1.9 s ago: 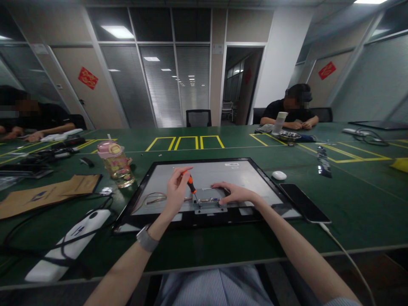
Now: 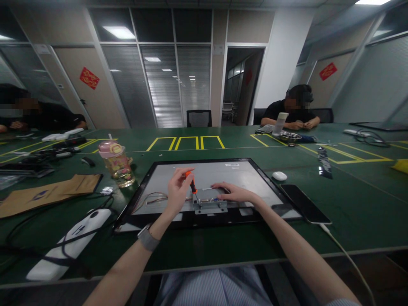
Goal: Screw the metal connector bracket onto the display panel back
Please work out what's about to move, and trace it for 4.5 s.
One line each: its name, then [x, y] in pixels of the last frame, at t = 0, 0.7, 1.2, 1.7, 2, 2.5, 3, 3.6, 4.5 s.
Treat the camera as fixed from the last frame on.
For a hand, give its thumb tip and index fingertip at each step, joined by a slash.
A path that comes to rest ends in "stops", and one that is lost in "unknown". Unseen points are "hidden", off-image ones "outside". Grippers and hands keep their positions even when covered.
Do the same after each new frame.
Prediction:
orange and black screwdriver: [193, 185] [192, 186] [192, 186] [192, 186] [193, 184] [203, 187] [206, 188] [222, 185] [220, 182]
left hand: [192, 174]/[194, 170] [194, 176]/[195, 171] [193, 176]/[194, 171] [191, 176]/[194, 170] [192, 177]/[192, 166] [202, 182]/[199, 175] [204, 184]/[203, 176] [224, 180]/[232, 174] [222, 170]/[229, 165]

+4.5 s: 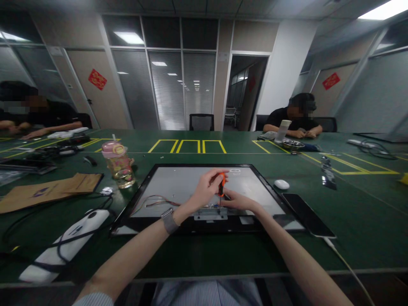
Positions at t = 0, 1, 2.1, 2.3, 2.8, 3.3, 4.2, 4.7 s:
orange and black screwdriver: [221, 188] [211, 194] [209, 194] [208, 195] [207, 194] [206, 194] [201, 197] [202, 197]
left hand: [223, 176]/[231, 171] [208, 188]/[212, 182] [203, 187]/[210, 181] [204, 187]/[207, 182] [202, 186]/[206, 180] [204, 186]/[206, 179] [195, 193]/[198, 184] [194, 194]/[196, 184]

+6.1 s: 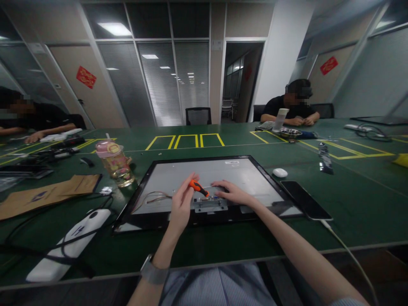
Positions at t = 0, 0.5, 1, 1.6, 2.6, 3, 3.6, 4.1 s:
orange and black screwdriver: [200, 190] [200, 188] [201, 189] [201, 189] [201, 189] [205, 189] [219, 181] [211, 180]
left hand: [193, 187]/[195, 174] [194, 188]/[195, 173] [195, 189]/[196, 176] [198, 190]/[195, 173] [198, 189]/[196, 174] [203, 189]/[202, 177] [221, 178]/[225, 167] [211, 174]/[212, 163]

